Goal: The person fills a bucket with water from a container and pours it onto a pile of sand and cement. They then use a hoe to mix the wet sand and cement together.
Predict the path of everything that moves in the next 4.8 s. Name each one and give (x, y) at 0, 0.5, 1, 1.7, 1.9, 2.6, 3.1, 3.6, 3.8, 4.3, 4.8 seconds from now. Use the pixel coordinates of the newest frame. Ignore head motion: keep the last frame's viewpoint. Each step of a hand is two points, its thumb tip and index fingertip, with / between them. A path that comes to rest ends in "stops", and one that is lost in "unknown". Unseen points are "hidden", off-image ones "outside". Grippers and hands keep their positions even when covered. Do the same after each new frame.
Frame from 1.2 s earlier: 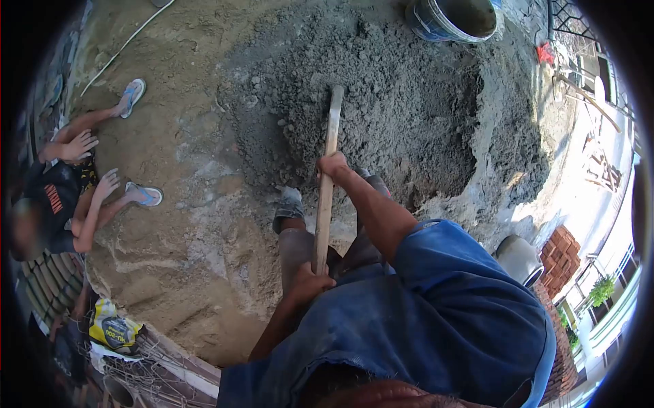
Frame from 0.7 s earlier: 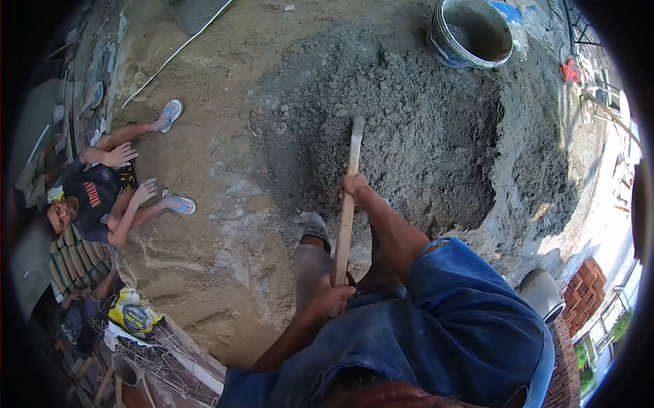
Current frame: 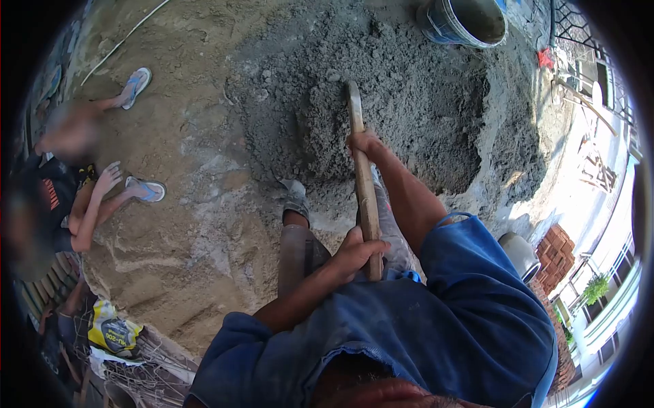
wooden-handled hoe: (361, 158) (350, 161) (335, 182) (343, 188) (344, 195) (339, 189) (339, 177) (335, 172) (346, 166) (372, 154) (332, 163)
left hand: (388, 243)/(381, 233) (300, 221)/(305, 210) unknown
right hand: (346, 140)/(349, 141) (342, 178)/(347, 178) (346, 228)/(352, 222) (346, 227)/(352, 221) (344, 230)/(351, 224) (344, 229)/(353, 221) (344, 228)/(354, 217) (338, 225)/(349, 217) (341, 202)/(353, 196) (352, 131)/(354, 133) (349, 118)/(350, 119)

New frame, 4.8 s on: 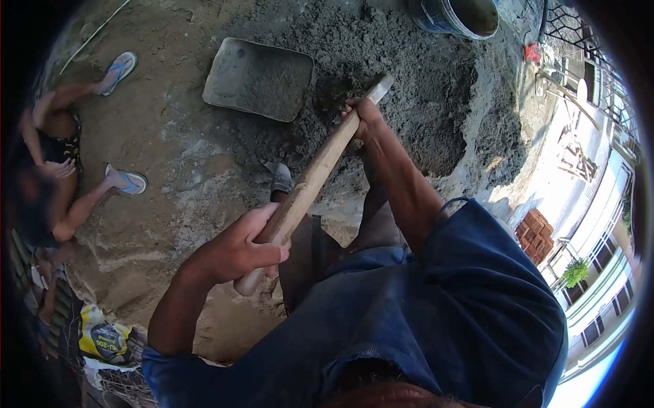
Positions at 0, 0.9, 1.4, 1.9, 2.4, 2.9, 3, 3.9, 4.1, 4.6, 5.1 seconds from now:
wooden-handled hoe: (337, 143) (391, 113) (324, 153) (400, 87) (354, 172) (276, 166) (267, 155) (362, 144) (340, 147) (357, 158) (476, 189)
left hand: (288, 253)/(292, 228) (376, 209)/(370, 197) (214, 285)/(215, 256) (307, 207)/(305, 185) (342, 253)/(335, 238) (157, 283)/(157, 261) (154, 257)/(152, 240) (333, 222)/(324, 209) (223, 278)/(222, 248) (221, 264)/(218, 244) (455, 268)/(456, 236)
right hand: (346, 100)/(347, 101) (382, 97)/(384, 101) (340, 110)/(339, 114) (399, 60)/(400, 59) (337, 158)/(338, 160) (284, 139)/(284, 140) (261, 140)/(264, 138) (355, 114)/(354, 115) (344, 112)/(343, 114) (352, 144)/(359, 138) (462, 158)/(462, 160)

